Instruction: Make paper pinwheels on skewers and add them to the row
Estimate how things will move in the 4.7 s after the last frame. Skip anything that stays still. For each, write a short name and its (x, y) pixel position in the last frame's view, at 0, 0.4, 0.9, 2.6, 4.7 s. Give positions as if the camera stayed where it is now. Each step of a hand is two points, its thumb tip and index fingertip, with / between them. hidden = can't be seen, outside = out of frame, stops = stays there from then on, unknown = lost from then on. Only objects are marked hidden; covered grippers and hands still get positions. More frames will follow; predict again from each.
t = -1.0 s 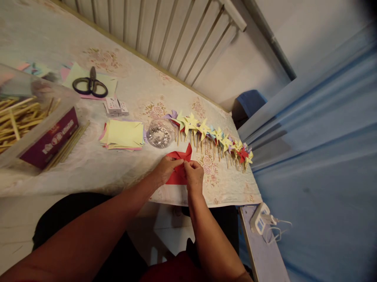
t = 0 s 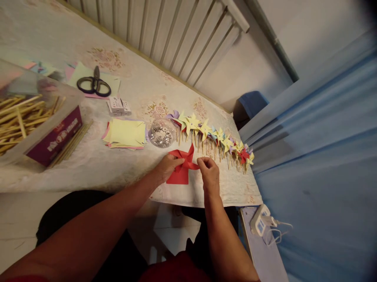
right hand: (199, 160)/(199, 162) (188, 163)/(192, 168) (185, 161)/(186, 165) (165, 131)/(163, 132) (197, 176)/(195, 178)

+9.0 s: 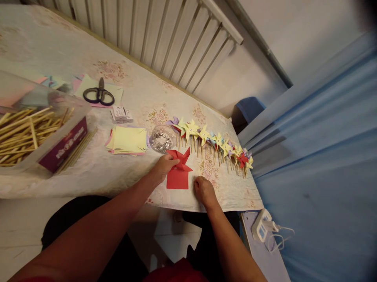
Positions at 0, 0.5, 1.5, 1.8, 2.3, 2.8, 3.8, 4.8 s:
right hand: (197, 182)/(195, 184) (197, 181)/(195, 182) (189, 165)/(186, 168) (185, 164)/(182, 167) stops

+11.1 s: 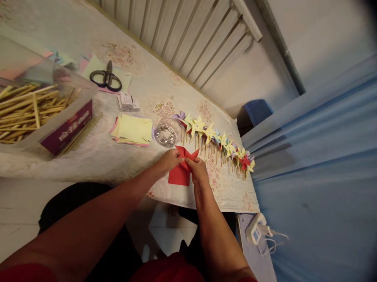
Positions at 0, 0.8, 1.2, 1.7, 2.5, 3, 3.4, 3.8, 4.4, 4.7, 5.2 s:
red paper pinwheel: (187, 157) (170, 159) (161, 168) (159, 174) (109, 217) (104, 226) (104, 225) (105, 223) (111, 218) (116, 213) (141, 209)
wooden skewer: hidden hidden hidden hidden hidden hidden hidden hidden (125, 163) (169, 189) (183, 201)
left hand: (185, 160)/(181, 160) (173, 160)/(171, 157) (164, 168)/(165, 161) (162, 173)/(163, 165) (105, 219)/(110, 208) (105, 224)/(99, 218) (104, 223)/(97, 218) (106, 223)/(98, 217) (107, 221)/(108, 213) (115, 215)/(116, 206) (141, 215)/(138, 208)
right hand: (185, 158)/(187, 161) (203, 176)/(199, 174) (202, 176)/(197, 174) (201, 176)/(197, 174) (189, 174)/(183, 172) (93, 161)/(78, 153) (80, 149)/(79, 147) (74, 156)/(73, 155) (134, 154)/(129, 154) (171, 181)/(168, 180) (184, 200)/(176, 191)

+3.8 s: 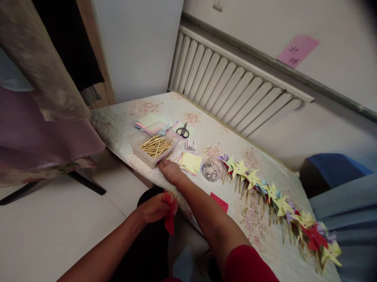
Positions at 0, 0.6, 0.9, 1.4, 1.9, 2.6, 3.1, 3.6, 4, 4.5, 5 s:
red paper pinwheel: (171, 211) (174, 210) (176, 209) (190, 211) (204, 222) (207, 229) (204, 228) (205, 230) stops
wooden skewer: hidden (189, 178) (209, 209) (219, 222) (217, 237) stops
left hand: (172, 211)/(168, 206) (172, 209)/(172, 206) (176, 209)/(176, 205) (191, 214)/(188, 211) (211, 231)/(201, 222) (215, 233)/(203, 226) (211, 228)/(199, 223) (213, 233)/(201, 223) (215, 233)/(202, 223) (216, 233)/(206, 225) (214, 235)/(204, 224)
right hand: (162, 169)/(161, 168) (195, 174)/(192, 173) (212, 203)/(210, 202) (220, 221)/(215, 212) (217, 240)/(212, 232) (216, 243)/(214, 235) (214, 240)/(210, 235) (216, 238)/(212, 236) (214, 241)/(212, 239) stops

